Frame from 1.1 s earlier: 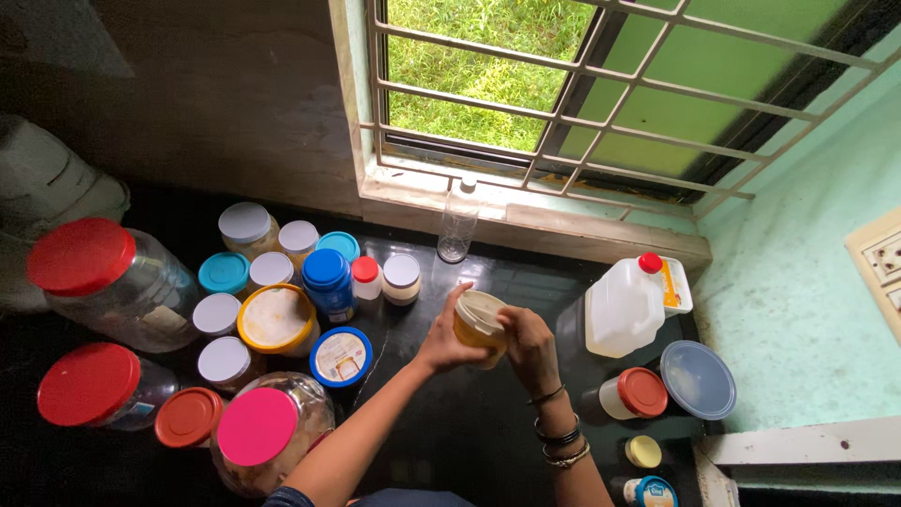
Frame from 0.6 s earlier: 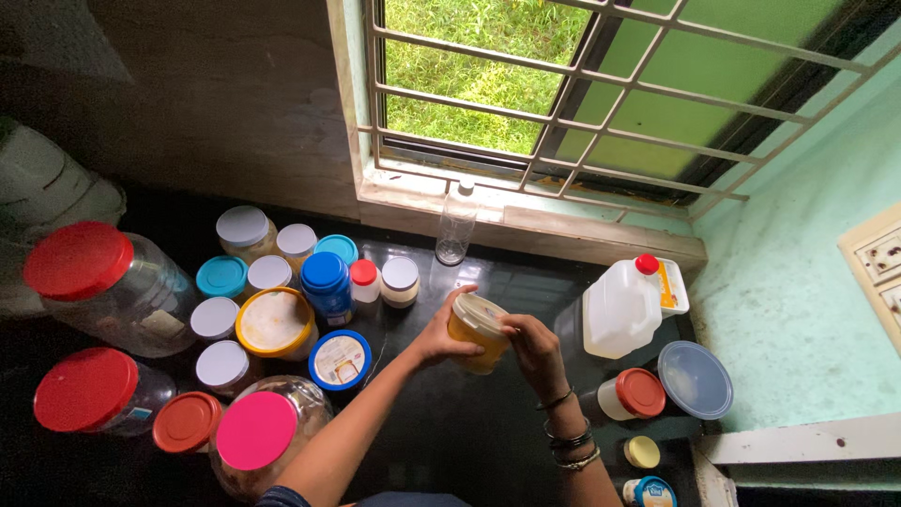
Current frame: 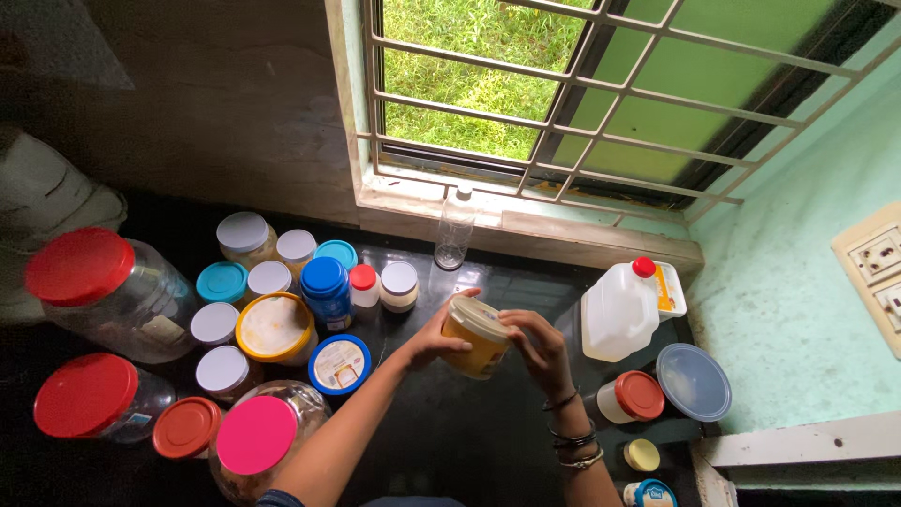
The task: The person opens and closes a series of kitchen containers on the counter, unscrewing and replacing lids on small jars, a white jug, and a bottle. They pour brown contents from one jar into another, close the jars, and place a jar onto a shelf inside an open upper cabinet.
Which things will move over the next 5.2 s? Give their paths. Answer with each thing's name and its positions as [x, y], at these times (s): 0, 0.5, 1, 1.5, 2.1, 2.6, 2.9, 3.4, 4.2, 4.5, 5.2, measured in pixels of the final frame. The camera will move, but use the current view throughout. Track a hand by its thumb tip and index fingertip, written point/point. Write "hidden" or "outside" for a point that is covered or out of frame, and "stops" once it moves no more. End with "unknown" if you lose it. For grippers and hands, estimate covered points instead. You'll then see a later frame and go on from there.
small yellow plastic tub: [474, 348] [481, 347] [489, 354] [475, 330] [473, 323] [481, 336] [483, 339] [482, 340] [481, 339] [480, 338] [480, 327]
translucent round lid: [481, 318] [491, 318] [512, 302] [541, 311] [543, 315] [519, 307] [511, 312] [508, 319] [499, 333] [495, 329] [492, 313]
left hand: [467, 350]/[477, 291] [468, 349]/[483, 296] [479, 368]/[492, 304] [478, 359]/[454, 280] [482, 360]/[451, 282] [487, 374]/[467, 282] [486, 375]/[473, 285] [484, 376]/[480, 292] [494, 378]/[483, 296] [494, 369]/[483, 295] [496, 352]/[481, 290]
right hand: [509, 330]/[504, 319] [524, 315]/[519, 317] [552, 300]/[542, 300] [578, 322]/[561, 319] [583, 329]/[565, 328] [546, 324]/[539, 321] [539, 325]/[531, 322] [533, 331]/[524, 325] [497, 365]/[520, 336] [471, 361]/[494, 322] [482, 339]/[490, 319]

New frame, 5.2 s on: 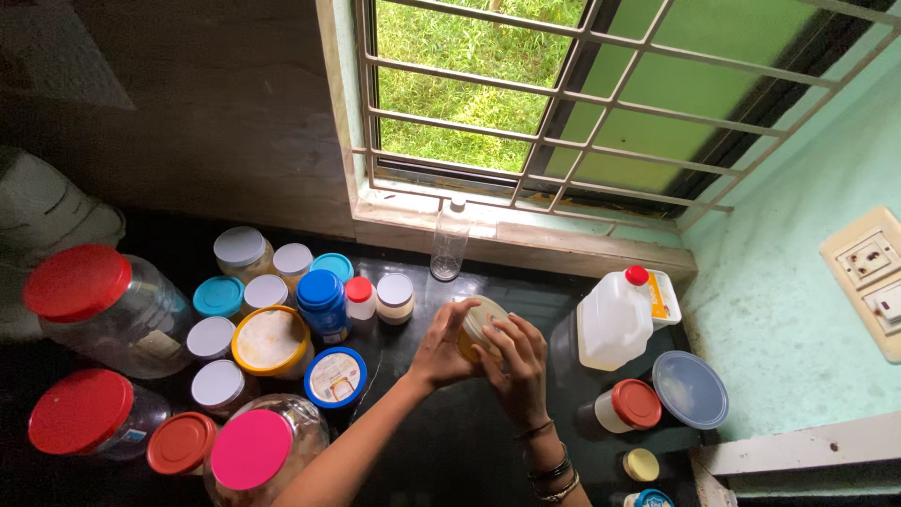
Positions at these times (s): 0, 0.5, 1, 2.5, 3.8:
small yellow plastic tub: [476, 337] [479, 336] [479, 338] [507, 353] [501, 357]
translucent round lid: [487, 323] [491, 324] [492, 325] [507, 348] [501, 366]
left hand: [493, 361]/[476, 300] [493, 357]/[475, 299] [492, 364]/[474, 305] [488, 328]/[479, 327] [496, 335]/[491, 327]
right hand: [478, 349]/[486, 328] [480, 347]/[487, 331] [478, 353]/[487, 335] [539, 342]/[519, 331] [512, 338]/[506, 329]

